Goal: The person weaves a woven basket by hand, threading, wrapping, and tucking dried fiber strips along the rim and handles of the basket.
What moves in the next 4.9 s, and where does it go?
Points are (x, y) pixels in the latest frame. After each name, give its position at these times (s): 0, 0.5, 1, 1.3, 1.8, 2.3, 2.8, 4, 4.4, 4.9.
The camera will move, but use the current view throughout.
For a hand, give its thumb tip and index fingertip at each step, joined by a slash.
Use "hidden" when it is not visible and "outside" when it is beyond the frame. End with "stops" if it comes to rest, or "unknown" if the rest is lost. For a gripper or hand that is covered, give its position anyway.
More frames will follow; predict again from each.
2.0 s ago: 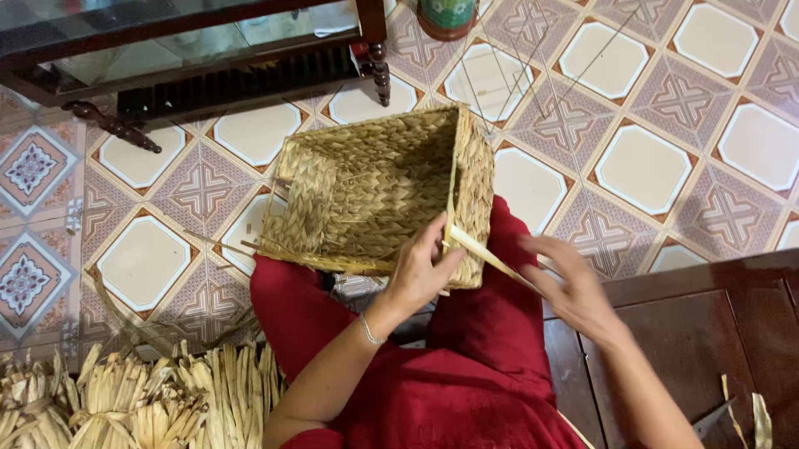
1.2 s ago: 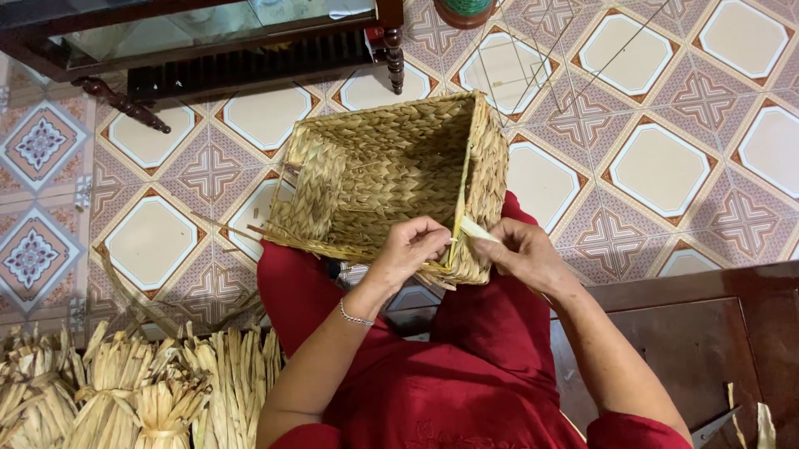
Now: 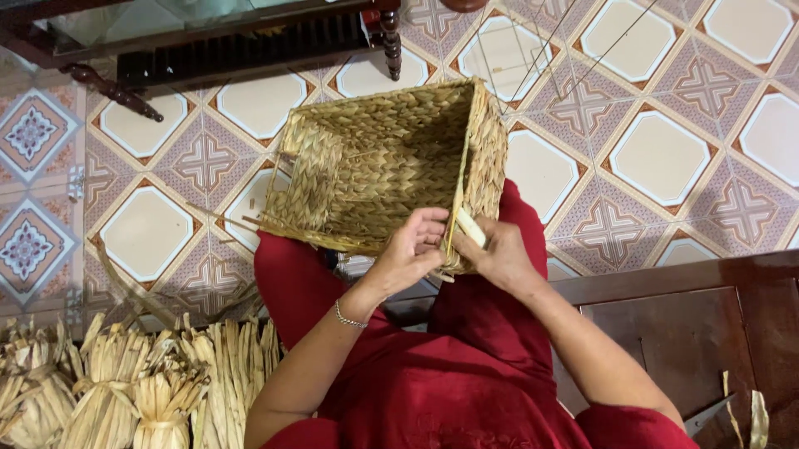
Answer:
flat dried fiber strip: (473, 231) (483, 237) (481, 233) (479, 337) (366, 194) (379, 190) (413, 200) (414, 203) (517, 251) (503, 261)
left hand: (445, 256)/(446, 218) (448, 243)/(444, 215) (456, 237)/(443, 204) (470, 245)/(457, 222) (332, 177)/(240, 166) (357, 178)/(359, 173) (442, 219)/(440, 205) (441, 217)/(443, 210) (447, 238)/(450, 210) (449, 236)/(457, 225)
right hand: (455, 238)/(458, 237) (473, 233)/(472, 246) (493, 244)/(507, 265) (481, 277)/(492, 283) (460, 224)/(468, 199) (464, 226)/(478, 212) (464, 224)/(480, 217) (475, 234)/(473, 236) (596, 278)/(600, 283) (547, 286)/(544, 259)

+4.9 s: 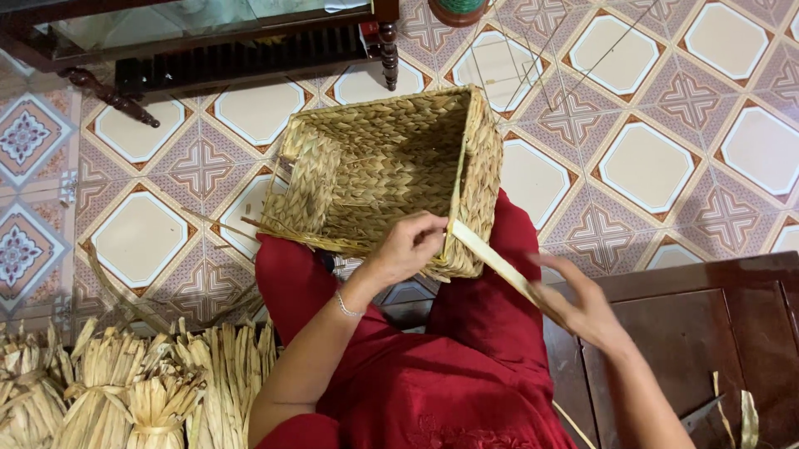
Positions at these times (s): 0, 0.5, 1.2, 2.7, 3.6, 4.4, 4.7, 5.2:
flat dried fiber strip: (497, 264) (477, 249) (358, 218) (429, 221) (433, 221) (494, 286) (508, 308) (500, 311)
left hand: (445, 239)/(452, 229) (455, 251)/(443, 208) (361, 215)/(342, 183) (432, 244)/(439, 224) (442, 244)/(441, 220) (452, 266)/(452, 236) (452, 264)/(448, 245) (451, 259)/(441, 234)
right hand: (540, 290)/(537, 263) (487, 266)/(497, 274) (458, 236)/(471, 191) (457, 245)/(464, 202) (459, 251)/(463, 238) (549, 331)/(552, 343) (565, 365)/(573, 370) (469, 282)/(486, 300)

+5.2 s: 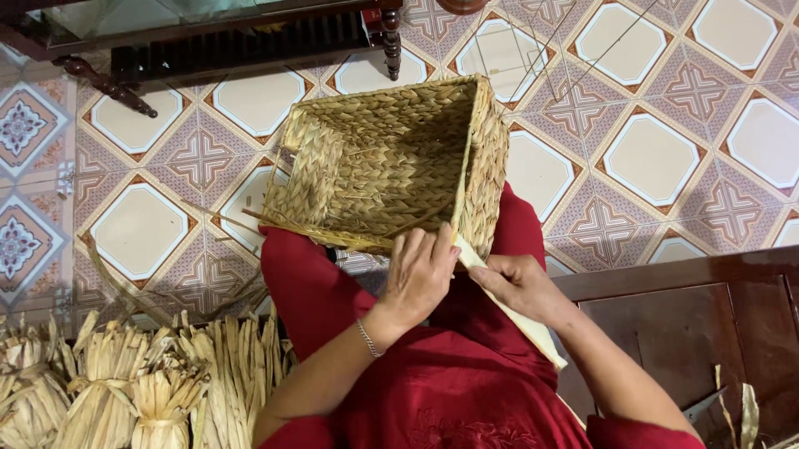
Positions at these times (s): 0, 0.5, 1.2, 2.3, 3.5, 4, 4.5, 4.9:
rectangular woven basket: (391, 171) (387, 166) (389, 164) (407, 148) (403, 151) (403, 155) (402, 153) (401, 147)
flat dried fiber strip: (506, 303) (497, 283) (367, 238) (399, 182) (441, 196) stops
left hand: (457, 251)/(446, 225) (455, 250)/(443, 229) (396, 232)/(402, 215) (381, 194)/(363, 166) (454, 214)/(457, 202) (457, 212)/(460, 192) (458, 214)/(457, 197) (457, 209)/(448, 187)
right hand: (475, 273)/(492, 292) (492, 280)/(499, 289) (445, 271)/(483, 209) (483, 202)/(497, 194) (476, 204)/(490, 196) (478, 206)/(488, 194) (477, 208)/(486, 201) (476, 215)/(478, 210)

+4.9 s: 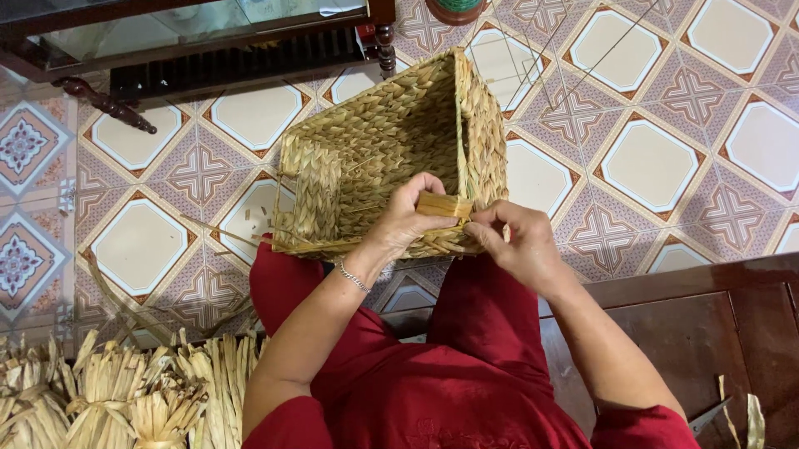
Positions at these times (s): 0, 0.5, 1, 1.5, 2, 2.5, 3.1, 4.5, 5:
rectangular woven basket: (397, 162) (397, 163) (397, 161) (402, 158) (398, 154) (402, 160) (400, 161) (433, 175) (426, 179)
flat dried fiber strip: (442, 205) (487, 224) (529, 238) (503, 233) (490, 238) (473, 251) (401, 226) (429, 114) (442, 149)
left hand: (454, 222)/(445, 200) (455, 232)/(450, 206) (454, 223)/(455, 221) (471, 217)/(463, 223) (464, 206)/(449, 217) (474, 273)/(456, 222) (392, 221)/(401, 213) (408, 135)/(397, 122) (414, 170)/(408, 150)
right hand: (472, 228)/(474, 223) (522, 225)/(524, 228) (605, 256)/(608, 261) (533, 232)/(524, 220) (499, 250)/(519, 259) (469, 297)/(476, 279) (461, 255)/(497, 200) (493, 144)/(502, 111) (499, 164)/(508, 137)

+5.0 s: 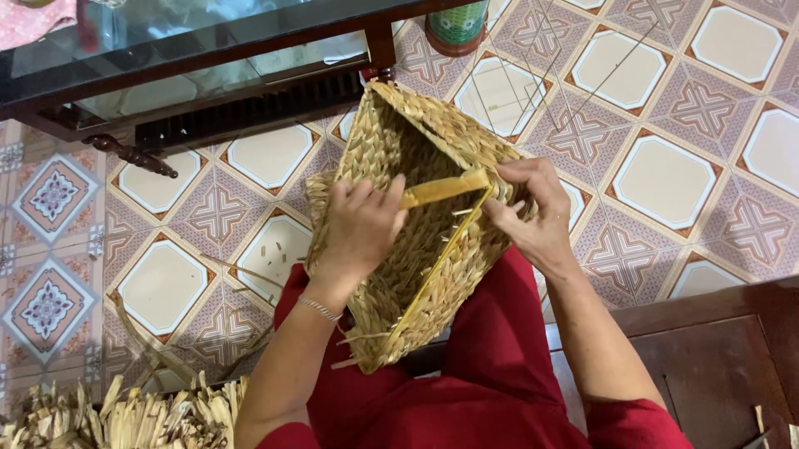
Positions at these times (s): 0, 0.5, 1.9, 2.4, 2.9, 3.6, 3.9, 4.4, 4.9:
rectangular woven basket: (418, 222) (410, 226) (405, 222) (404, 218) (401, 212) (410, 214) (409, 216) (406, 220) (404, 220)
flat dried fiber strip: (434, 190) (443, 167) (455, 166) (496, 216) (500, 224) (513, 207) (451, 193) (426, 160) (447, 178)
left hand: (408, 211)/(401, 192) (441, 176)/(451, 163) (468, 195)/(466, 164) (480, 209)/(468, 174) (471, 199)/(468, 181) (481, 202)/(474, 184) (479, 193)/(475, 171) (424, 159)/(368, 108) (432, 175)/(439, 161)
right hand: (490, 205)/(497, 177) (492, 204)/(498, 179) (476, 210)/(491, 197) (516, 239)/(526, 235) (536, 277)/(540, 259) (534, 219)/(558, 245) (537, 221)/(525, 231) (481, 205)/(491, 170) (488, 203)/(498, 168)

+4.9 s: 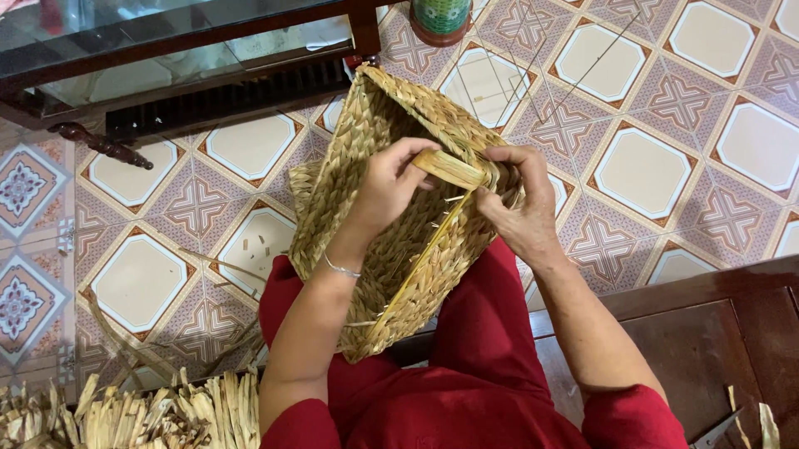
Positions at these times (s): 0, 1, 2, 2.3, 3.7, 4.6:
flat dried fiber strip: (443, 167) (451, 174) (488, 226) (482, 210) (434, 186) (444, 193)
left hand: (428, 164)/(435, 150) (459, 192)/(463, 169) (487, 184)/(462, 185) (471, 189)/(464, 179) (429, 185)/(371, 141) (433, 197)/(442, 184)
right hand: (485, 191)/(495, 156) (470, 199)/(484, 192) (498, 238)/(509, 222) (483, 225)/(499, 231) (456, 207)/(481, 141) (465, 214)/(484, 150)

